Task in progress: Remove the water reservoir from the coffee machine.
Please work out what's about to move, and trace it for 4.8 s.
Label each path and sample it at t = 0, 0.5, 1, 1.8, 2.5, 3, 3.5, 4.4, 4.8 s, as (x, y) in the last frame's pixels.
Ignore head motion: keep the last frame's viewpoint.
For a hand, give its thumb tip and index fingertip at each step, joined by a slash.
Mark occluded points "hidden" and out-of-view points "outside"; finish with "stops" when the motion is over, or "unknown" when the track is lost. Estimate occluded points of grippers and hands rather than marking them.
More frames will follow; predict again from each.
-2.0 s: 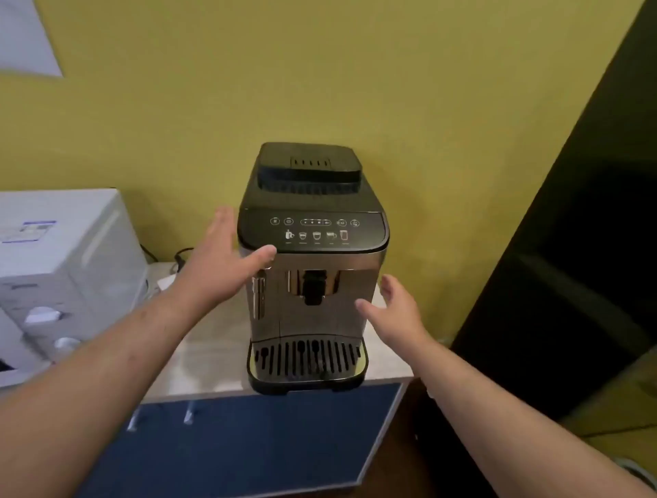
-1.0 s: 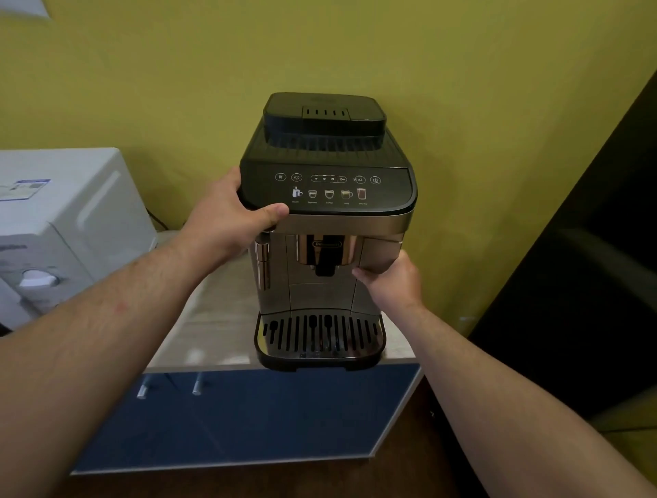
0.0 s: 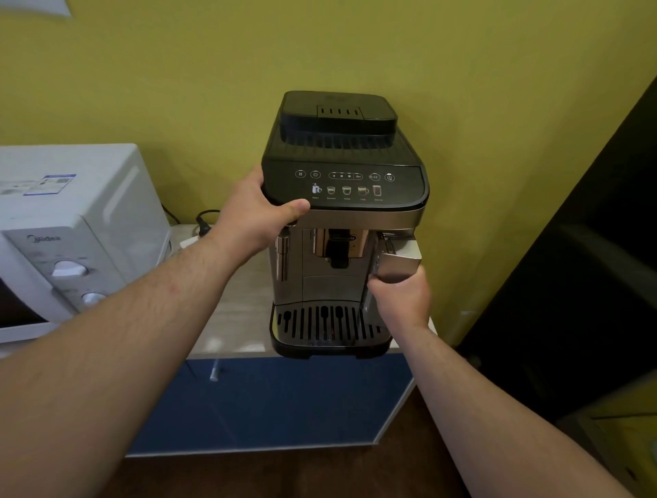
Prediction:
clear water reservoir with silver front: (391, 265) (396, 280) (400, 290) (412, 320) (436, 360) (501, 432) (516, 401) (525, 313) (508, 293)
clear plastic reservoir lid: (394, 236) (399, 244) (400, 250) (406, 269) (427, 303) (461, 331) (476, 328) (408, 295) (395, 301)
left hand: (306, 202)/(289, 170) (306, 201)/(289, 171) (306, 203)/(288, 171) (305, 202)/(288, 173) (308, 204)/(284, 176) (506, 365)/(470, 371) (517, 356)/(503, 359) (463, 286)/(428, 268) (435, 299)/(404, 285)
right hand: (370, 275)/(397, 266) (373, 293)/(405, 281) (369, 301)/(408, 292) (385, 352)/(429, 338) (415, 446)/(474, 438) outside/(537, 494) (491, 495)/(553, 442) (533, 383)/(562, 348) (517, 353)/(544, 327)

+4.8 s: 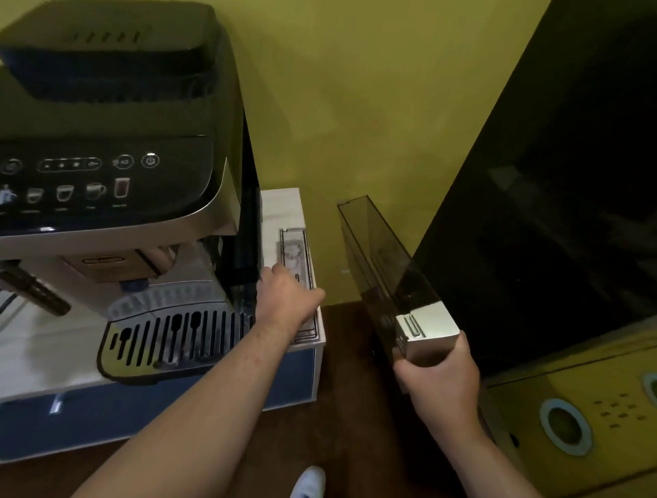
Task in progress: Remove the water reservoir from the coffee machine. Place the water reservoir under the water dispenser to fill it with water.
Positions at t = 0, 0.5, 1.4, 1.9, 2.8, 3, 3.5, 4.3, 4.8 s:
clear water reservoir with silver front: (390, 282) (394, 272) (425, 343) outside hidden hidden hidden outside outside
left hand: (317, 290)/(286, 272) (309, 280)/(276, 269) (314, 252)/(321, 248) (287, 302)/(326, 306) outside outside unknown
right hand: (390, 358)/(426, 322) (392, 342)/(428, 309) (466, 431)/(510, 372) outside unknown

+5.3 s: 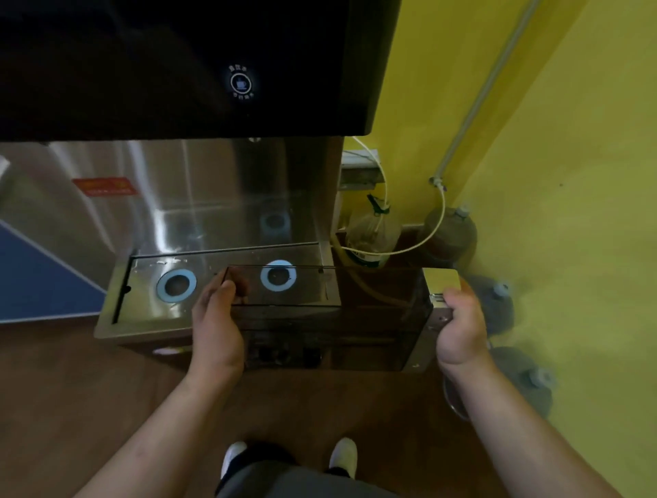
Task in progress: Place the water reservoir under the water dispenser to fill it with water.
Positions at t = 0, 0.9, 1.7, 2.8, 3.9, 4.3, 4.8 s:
clear water reservoir with silver front: (333, 318) (293, 238) (295, 214) (279, 206) (278, 204) stops
left hand: (226, 280)/(248, 278) (196, 207)/(202, 214) (255, 173)/(224, 98) (185, 181)/(194, 180) stops
right hand: (442, 290)/(423, 278) (379, 200)/(364, 198) (371, 173)/(368, 184) (364, 169)/(357, 176) stops

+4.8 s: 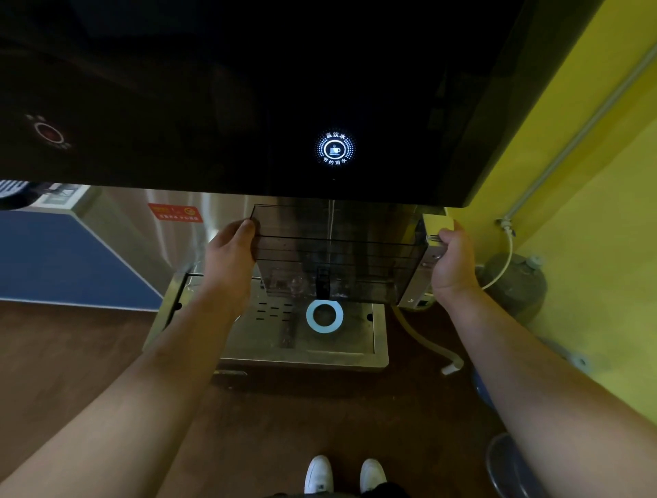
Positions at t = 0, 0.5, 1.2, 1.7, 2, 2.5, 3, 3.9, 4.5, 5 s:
left hand: (250, 225)/(261, 222) (251, 227)/(262, 224) (248, 225)/(259, 223) (246, 228)/(261, 229) (245, 225)/(261, 227) (246, 226)/(260, 225) (247, 223)/(261, 224) (238, 228)/(247, 223) (334, 224)/(328, 158) (327, 222)/(304, 160)
right hand: (437, 231)/(429, 236) (439, 234)/(431, 234) (428, 225)/(425, 218) (423, 229)/(419, 224) (424, 227)/(419, 222) (422, 226)/(418, 218) (425, 227)/(420, 222) (427, 228)/(420, 221) (429, 232)/(422, 224) (434, 231)/(427, 230)

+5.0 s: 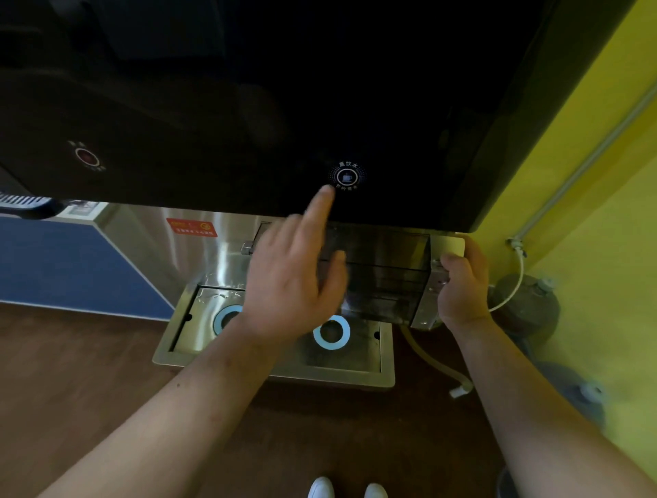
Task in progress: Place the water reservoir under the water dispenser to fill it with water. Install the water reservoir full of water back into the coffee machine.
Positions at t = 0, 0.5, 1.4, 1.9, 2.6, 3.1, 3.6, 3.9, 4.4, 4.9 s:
clear water reservoir with silver front: (356, 275) (347, 317) outside outside outside outside outside outside outside outside
left hand: (338, 244)/(318, 185) (244, 285)/(264, 285) outside outside outside outside outside outside outside outside
right hand: (442, 254)/(434, 252) (451, 294)/(440, 291) outside outside outside outside outside outside outside outside

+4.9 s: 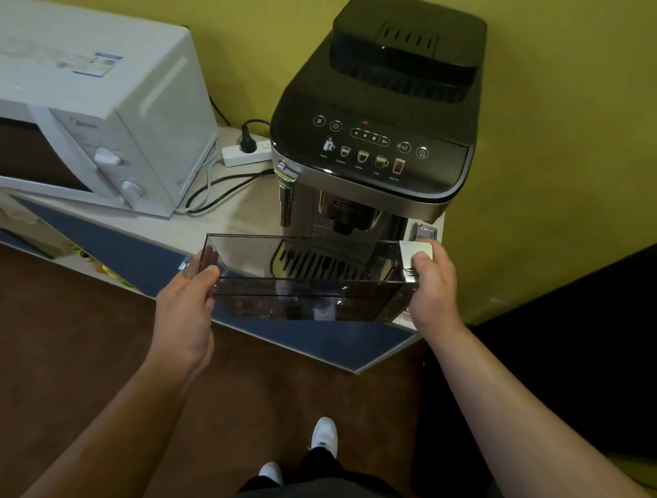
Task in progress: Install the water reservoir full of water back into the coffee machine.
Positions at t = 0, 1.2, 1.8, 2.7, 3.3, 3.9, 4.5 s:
clear water reservoir with silver front: (311, 279) (314, 265) (313, 267) (308, 272) (304, 283) (296, 282) (296, 282)
clear plastic reservoir lid: (423, 236) (423, 236) (422, 270) (524, 263) (344, 250) (288, 250) (289, 250)
left hand: (213, 268)/(219, 251) (255, 280)/(231, 233) (252, 279)/(227, 236) (252, 282)/(234, 245) (253, 290)/(232, 249) stops
right hand: (415, 253)/(401, 251) (384, 284)/(399, 233) (420, 272)/(423, 280) (532, 274)/(535, 281) (396, 279)/(395, 275) (311, 253)/(317, 262) (302, 254)/(307, 250)

